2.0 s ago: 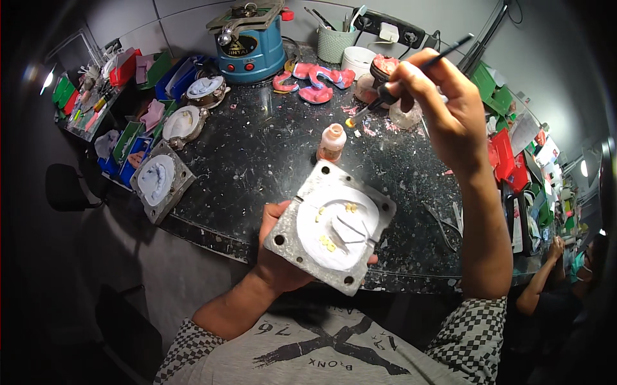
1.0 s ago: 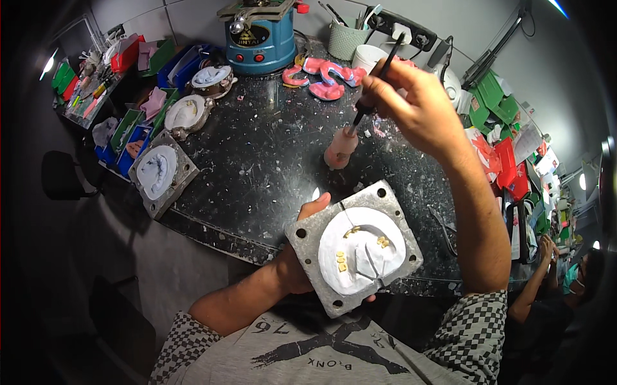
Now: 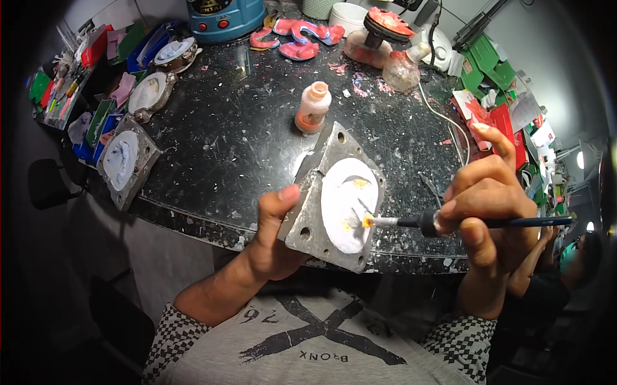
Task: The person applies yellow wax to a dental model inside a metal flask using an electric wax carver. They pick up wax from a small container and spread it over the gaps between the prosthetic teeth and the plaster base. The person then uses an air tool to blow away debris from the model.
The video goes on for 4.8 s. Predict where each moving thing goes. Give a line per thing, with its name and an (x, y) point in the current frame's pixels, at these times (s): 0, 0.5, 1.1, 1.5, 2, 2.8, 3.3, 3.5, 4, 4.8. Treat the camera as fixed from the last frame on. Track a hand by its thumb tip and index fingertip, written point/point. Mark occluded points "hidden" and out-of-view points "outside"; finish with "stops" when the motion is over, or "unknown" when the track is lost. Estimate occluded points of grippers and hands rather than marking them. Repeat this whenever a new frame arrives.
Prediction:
square metal flask with white plaster dental model and yellow teeth: (335, 200) (321, 203) (326, 205) (319, 213) (324, 219) (321, 220) (320, 218) (320, 218) (319, 222) (317, 223)
black-handled brush with yellow tip: (463, 223) (450, 213) (480, 217) (442, 204) (444, 225) (444, 221) (440, 247) (446, 227) (445, 236) (441, 204)
left hand: (280, 178)/(345, 177) (252, 160)/(343, 160) (255, 161)/(336, 162) (273, 168)/(329, 178) (279, 173)/(334, 184) (273, 174)/(331, 179) (272, 173)/(328, 177) (272, 173)/(330, 177) (272, 177)/(327, 180) (267, 173)/(323, 184)
right hand: (469, 230)/(458, 209) (453, 232)/(442, 205) (499, 228)/(475, 206) (448, 198)/(436, 197) (445, 220)/(431, 210) (411, 226)/(415, 218) (402, 259)/(405, 243) (414, 235)/(419, 222) (418, 247)/(417, 230) (433, 206)/(421, 203)

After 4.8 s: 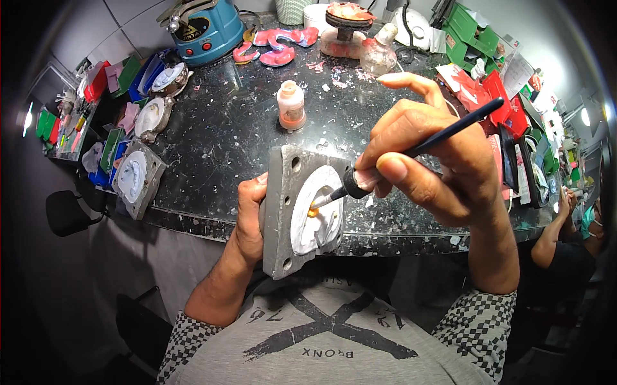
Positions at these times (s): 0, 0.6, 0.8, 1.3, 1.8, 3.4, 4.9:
black-handled brush with yellow tip: (395, 164) (397, 177) (401, 190) (397, 192) (404, 205) (410, 212) (380, 238)
left hand: (252, 169)/(307, 174) (251, 173)/(307, 173) (253, 171)/(309, 175) (249, 170)/(307, 177) (250, 174)/(309, 180) (245, 191)/(299, 177) (215, 194)/(288, 174)
right hand: (382, 165)/(377, 167) (365, 185)/(369, 179) (364, 199)/(370, 190) (353, 204)/(360, 195) (359, 222)/(368, 210) (408, 211)/(395, 199) (379, 261)/(365, 238)

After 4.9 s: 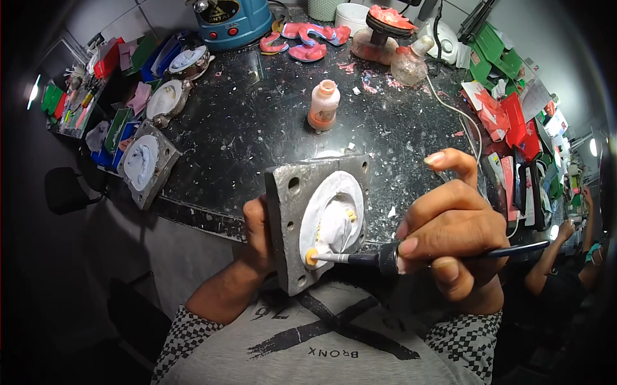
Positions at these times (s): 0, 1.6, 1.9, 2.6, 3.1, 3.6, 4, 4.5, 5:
square metal flask with white plaster dental model and yellow teeth: (319, 219) (293, 196) (293, 196) (289, 193) (292, 197) (294, 200) (298, 200) (304, 199) (302, 195)
black-handled brush with yellow tip: (426, 257) (418, 225) (420, 258) (409, 263) (432, 243) (431, 216) (448, 218) (423, 181) (378, 205)
left hand: (237, 191)/(314, 176) (222, 186)/(276, 158) (221, 186)/(271, 160) (215, 192)/(268, 160) (227, 190)/(271, 163) (287, 214)/(303, 176) (313, 227)/(320, 190) (259, 176)/(310, 166) (250, 168)/(318, 158)
right hand: (430, 279)/(407, 254) (418, 240)/(408, 219) (416, 258)/(408, 235) (404, 264)/(396, 250) (426, 250)/(417, 238) (446, 224)/(428, 205) (464, 214)/(441, 198) (427, 188)/(414, 171) (372, 223)/(360, 195)

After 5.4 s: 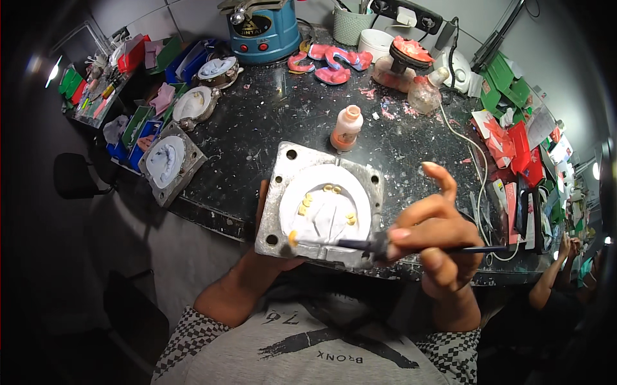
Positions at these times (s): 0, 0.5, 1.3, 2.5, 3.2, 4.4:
square metal flask with white plaster dental model and yellow teeth: (320, 205) (371, 206) (296, 216) (312, 220) (309, 215) (308, 223)
black-handled brush with yellow tip: (395, 247) (474, 182) (403, 236) (400, 246) (403, 220) (401, 233)
left hand: (266, 183)/(332, 177) (285, 164)/(375, 158) (227, 175)/(301, 148) (316, 317)/(268, 173) (313, 300)/(261, 163) (316, 317)/(261, 174)
right hand: (420, 250)/(401, 225) (484, 240)/(487, 185) (399, 241)/(400, 228) (378, 242)/(382, 233) (387, 219)/(387, 217) (381, 232)/(381, 232)

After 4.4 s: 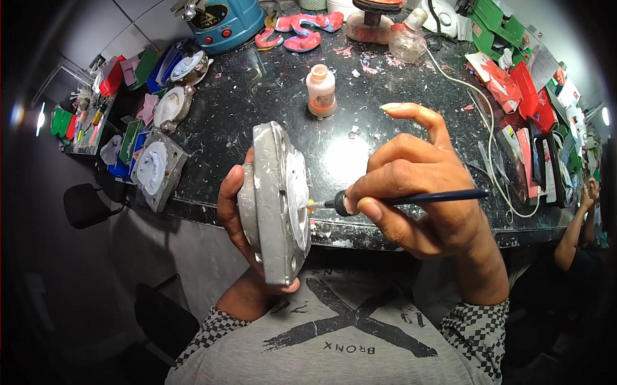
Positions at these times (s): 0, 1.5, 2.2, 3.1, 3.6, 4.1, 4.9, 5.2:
square metal flask with white plaster dental model and yellow teeth: (278, 204) (282, 216) (266, 201) (259, 198) (355, 185) (315, 183) (313, 177) (312, 177)
black-handled brush with yellow tip: (386, 200) (390, 193) (396, 210) (393, 246) (497, 149) (448, 228) (410, 234) (404, 234)
left hand: (303, 306)/(224, 163) (215, 192)/(256, 142) (199, 175)/(256, 127) (231, 166)/(286, 139) (251, 179)/(339, 135) (235, 192)/(296, 122) (230, 176)/(297, 125) (229, 178)/(293, 125)
right hand: (360, 202)/(360, 201) (363, 206)/(363, 201) (401, 211)/(390, 204) (420, 230)/(402, 224) (516, 195)/(496, 143) (465, 238)/(452, 207) (410, 233)/(407, 214) (397, 239)/(392, 220)

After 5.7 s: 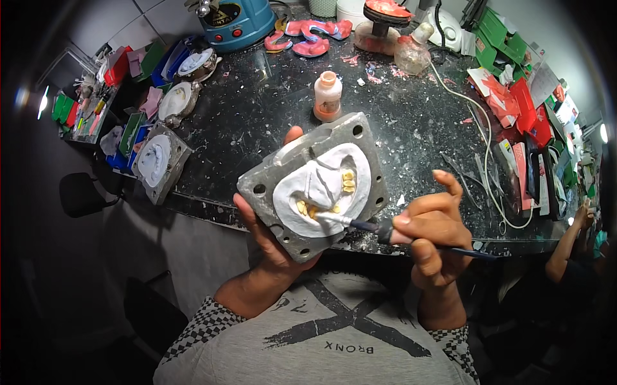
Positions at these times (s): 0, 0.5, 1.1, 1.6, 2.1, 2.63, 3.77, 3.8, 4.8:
square metal flask with white plaster dental model and yellow teeth: (314, 187) (314, 186) (313, 185) (321, 186) (325, 187) hidden (326, 191) (325, 191) (318, 189)
black-handled brush with yellow tip: (405, 238) (423, 234) (408, 243) (404, 249) (424, 241) (416, 242) (413, 248) (412, 248) (420, 232)
right hand: (418, 245)/(404, 223) (434, 241)/(425, 219) (419, 254)/(413, 234) (409, 264)/(404, 242) (437, 253)/(425, 232) (430, 252)/(416, 233) (439, 260)/(421, 241) (435, 259)/(417, 242) (431, 243)/(419, 220)

